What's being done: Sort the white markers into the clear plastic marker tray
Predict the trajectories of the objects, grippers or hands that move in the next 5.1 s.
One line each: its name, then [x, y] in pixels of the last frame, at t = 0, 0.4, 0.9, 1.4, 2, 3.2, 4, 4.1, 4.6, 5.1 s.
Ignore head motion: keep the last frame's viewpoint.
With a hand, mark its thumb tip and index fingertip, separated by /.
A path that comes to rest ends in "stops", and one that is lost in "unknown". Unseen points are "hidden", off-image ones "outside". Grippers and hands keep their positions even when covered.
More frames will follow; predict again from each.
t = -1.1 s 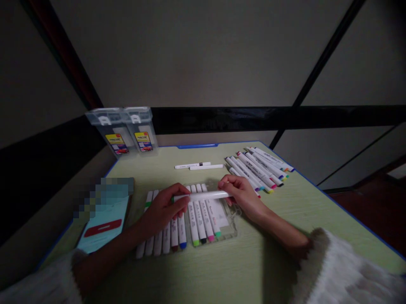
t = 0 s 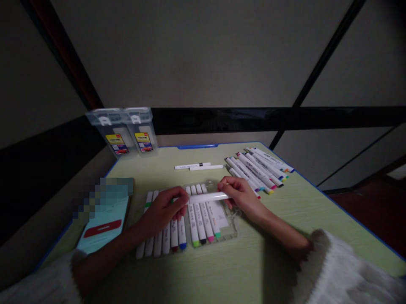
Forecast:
left hand: [190, 197]/[186, 208] [190, 198]/[187, 208] [192, 201]/[189, 210] [191, 199]/[188, 211] [191, 199]/[187, 217] [190, 200]/[186, 215] [191, 200]/[188, 214] [191, 201]/[190, 213] stops
right hand: [217, 184]/[221, 195] [217, 185]/[221, 196] [213, 193]/[217, 201] [220, 180]/[225, 190] [220, 180]/[226, 190] [219, 180]/[224, 192] [219, 183]/[223, 194] [217, 185]/[222, 196] [218, 182]/[223, 198] [220, 179]/[222, 194]

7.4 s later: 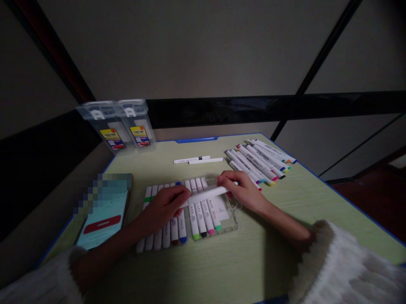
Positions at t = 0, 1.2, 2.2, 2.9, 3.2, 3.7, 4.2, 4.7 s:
white marker with green ends: [207, 194] [207, 194] [207, 195] [207, 194] [207, 195] [204, 203] [208, 192] [207, 195]
right hand: [218, 178]/[224, 193] [217, 178]/[221, 191] [217, 179]/[224, 193] [217, 179]/[226, 194] [217, 180]/[227, 196] [212, 192]/[220, 205] [214, 181]/[222, 191] [216, 183]/[221, 192]

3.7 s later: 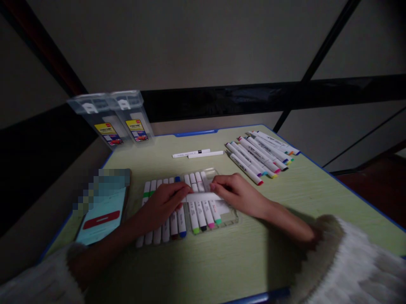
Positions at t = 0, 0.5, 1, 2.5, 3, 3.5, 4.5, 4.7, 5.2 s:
white marker with green ends: [204, 197] [207, 186] [207, 189] [206, 184] [203, 182] [208, 179] [206, 203] [212, 200] [214, 195]
left hand: [189, 190]/[191, 200] [186, 183]/[188, 196] [183, 183]/[187, 195] [188, 190]/[191, 190] [190, 194]/[190, 189] [188, 190]/[190, 186] [185, 182]/[184, 176] [185, 187]/[187, 171] [195, 209]/[208, 189]
right hand: [211, 186]/[220, 199] [213, 175]/[221, 184] [215, 177]/[221, 186] [219, 168]/[223, 181] [219, 169]/[224, 173] [229, 176]/[230, 173] [235, 244]/[210, 219] [234, 253]/[211, 220] [225, 243]/[211, 214]

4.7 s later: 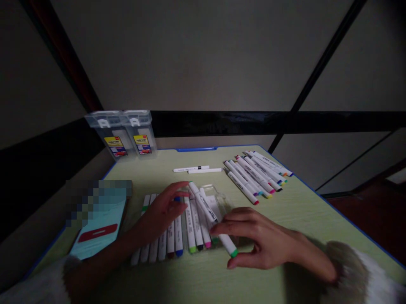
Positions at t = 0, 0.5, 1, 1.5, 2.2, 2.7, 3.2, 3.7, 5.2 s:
white marker with green ends: [211, 217] [213, 212] [213, 213] [217, 212] [220, 208] [220, 209] [221, 208] [225, 208] [256, 173]
left hand: [186, 202]/[188, 186] [193, 225]/[207, 205] [197, 236]/[210, 212] [196, 231]/[208, 216] stops
right hand: [231, 274]/[210, 238] [222, 263]/[209, 231] [223, 236]/[205, 208] [225, 226]/[209, 207] [227, 221]/[212, 205] [229, 211]/[212, 205] [225, 215]/[211, 212] [226, 215]/[215, 212] [249, 170]/[251, 171]

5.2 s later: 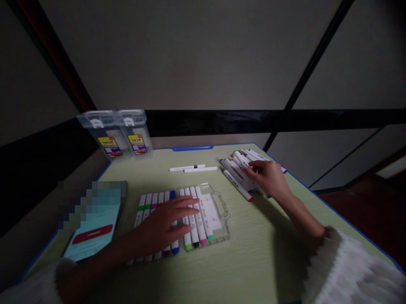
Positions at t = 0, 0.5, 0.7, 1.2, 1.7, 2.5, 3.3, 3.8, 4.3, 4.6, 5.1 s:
white marker with green ends: [251, 171] [244, 175] [243, 174] [242, 176] hidden hidden [242, 180] stops
slim all-white pen: [200, 169] [200, 169] [200, 169] [200, 169] [199, 169] [210, 173] [199, 190] [199, 193] [197, 193] [196, 193] [193, 193]
left hand: [190, 228]/[201, 215] [191, 227]/[202, 215] [191, 227]/[202, 215] [190, 228]/[201, 215] [190, 228]/[201, 215] [183, 207]/[187, 203] [180, 196]/[190, 199] [180, 197]/[189, 201] [180, 198]/[192, 198] stops
right hand: [243, 168]/[246, 169] [241, 174]/[244, 174] [242, 174]/[244, 173] [239, 174]/[240, 171] [215, 169]/[214, 170] [228, 168]/[231, 177] [221, 173]/[219, 185] [217, 175]/[217, 191] [214, 180]/[220, 189] [213, 181]/[219, 188] [214, 182]/[217, 187]

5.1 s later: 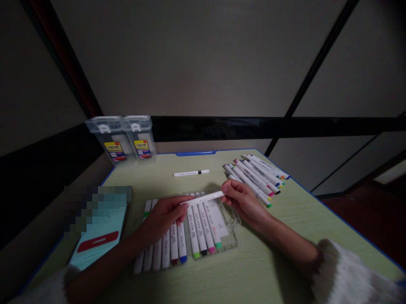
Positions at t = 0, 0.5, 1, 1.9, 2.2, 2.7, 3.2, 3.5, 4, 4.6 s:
left hand: [188, 204]/[197, 201] [186, 198]/[195, 203] [186, 200]/[194, 203] [188, 207]/[194, 201] [187, 199]/[195, 203] [187, 201]/[196, 204] [188, 202]/[196, 200] [188, 203]/[197, 201] [190, 207]/[196, 202] [191, 212]/[196, 209]

